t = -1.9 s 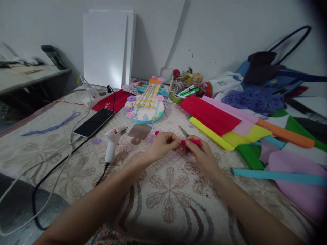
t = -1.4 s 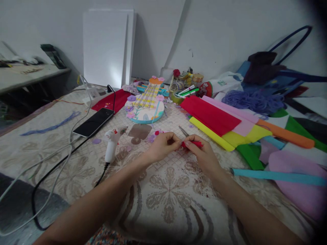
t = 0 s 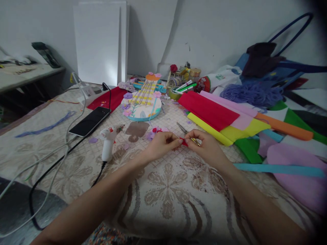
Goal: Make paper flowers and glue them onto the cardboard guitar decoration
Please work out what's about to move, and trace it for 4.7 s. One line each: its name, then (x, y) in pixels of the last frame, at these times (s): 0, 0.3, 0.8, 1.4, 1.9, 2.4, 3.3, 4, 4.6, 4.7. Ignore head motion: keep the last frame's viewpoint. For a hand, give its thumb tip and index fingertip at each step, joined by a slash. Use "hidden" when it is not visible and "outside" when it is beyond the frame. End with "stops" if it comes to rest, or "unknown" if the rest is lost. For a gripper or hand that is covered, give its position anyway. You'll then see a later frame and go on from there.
red crepe paper piece: (184, 142) (184, 143) (182, 143) (182, 144) (185, 145) (186, 146) (184, 135) (170, 117) (174, 121) (174, 122)
gold-handled scissors: (186, 133) (186, 133) (186, 133) (186, 133) (186, 133) (186, 133) (187, 132) (180, 139) (176, 140) (176, 141)
left hand: (183, 142)/(179, 147) (183, 145)/(179, 147) (182, 147)/(178, 147) (181, 138)/(178, 146) (183, 144)/(179, 147) (181, 142)/(178, 146) (179, 133)/(175, 138) (164, 120)/(162, 124) (169, 124)/(167, 128) (168, 124)/(167, 128)
right hand: (187, 141)/(186, 142) (185, 142)/(185, 143) (184, 142)/(184, 144) (184, 143)/(184, 144) (184, 142)/(184, 143) (184, 141)/(184, 144) (191, 138)/(196, 140) (178, 146)/(179, 153) (173, 146)/(177, 156) (174, 146)/(177, 156)

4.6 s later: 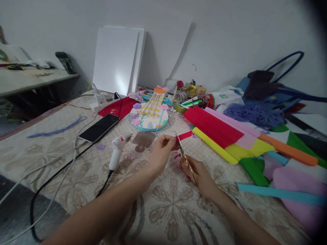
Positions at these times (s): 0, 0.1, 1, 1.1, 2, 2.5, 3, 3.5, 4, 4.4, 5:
red crepe paper piece: (183, 136) (183, 136) (176, 142) (177, 141) (189, 157) (190, 157) (189, 157) (189, 158) (189, 155) stops
gold-handled scissors: (184, 155) (184, 155) (185, 156) (185, 156) (194, 144) stops
short red paper strip: hidden hidden (180, 135) (169, 134) stops
left hand: (178, 138)/(175, 142) (178, 138)/(175, 142) (177, 138)/(175, 141) (177, 138)/(175, 141) (190, 157)/(187, 159) (192, 160)/(188, 160) (190, 154)/(186, 158) (191, 155)/(187, 159) (189, 152)/(185, 152) (190, 156)/(191, 154) (186, 153)/(186, 152)
right hand: (181, 161)/(183, 171) (182, 161)/(184, 171) (181, 162)/(184, 173) (182, 161)/(184, 171) (193, 157)/(191, 158) (193, 157)/(193, 158) (192, 157)/(192, 159) (193, 158)/(191, 158) (193, 156)/(192, 158) (194, 157)/(192, 156) (192, 156)/(192, 159)

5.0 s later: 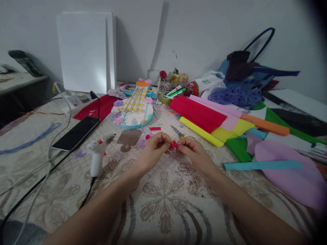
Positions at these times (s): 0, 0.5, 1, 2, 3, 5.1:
red crepe paper piece: (174, 144) (176, 147) (177, 147) (178, 154) (177, 150) hidden
left hand: (171, 145)/(172, 144) (173, 150)/(176, 147) (177, 146)/(176, 145) (172, 154)/(178, 151) (174, 149)/(173, 148) (65, 133)/(66, 129)

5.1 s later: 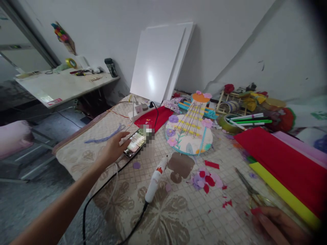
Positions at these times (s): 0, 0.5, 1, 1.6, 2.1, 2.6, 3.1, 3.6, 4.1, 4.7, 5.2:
red crepe paper piece: hidden hidden hidden (223, 201) (233, 202) (262, 213) (263, 214) (259, 218) (260, 220) (267, 224) (268, 226)
left hand: (131, 140)/(130, 134) (121, 144)/(123, 145) (117, 153)/(119, 150) (146, 208)/(153, 208) (222, 216)/(221, 206) (262, 213)/(253, 204) (261, 210)/(254, 204) (259, 217)/(255, 214) (254, 219)/(261, 219) (270, 227)/(264, 222) (271, 228)/(264, 223)

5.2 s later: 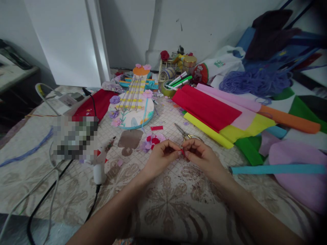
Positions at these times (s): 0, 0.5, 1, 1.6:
left hand: (183, 153)/(181, 152) (182, 152)/(178, 146) (181, 153)/(176, 145) (180, 158)/(177, 150)

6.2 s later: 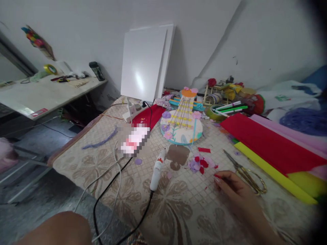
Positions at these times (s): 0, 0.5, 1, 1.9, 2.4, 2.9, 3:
red crepe paper piece: (217, 179) (215, 178) (220, 178) (241, 174) (238, 173) (238, 176) (238, 176)
right hand: (216, 179)/(215, 177) (215, 180)/(214, 178) (220, 183)/(218, 179) (243, 178)/(240, 174) (242, 173)/(240, 178) (240, 179)/(239, 182) (240, 180)/(240, 183)

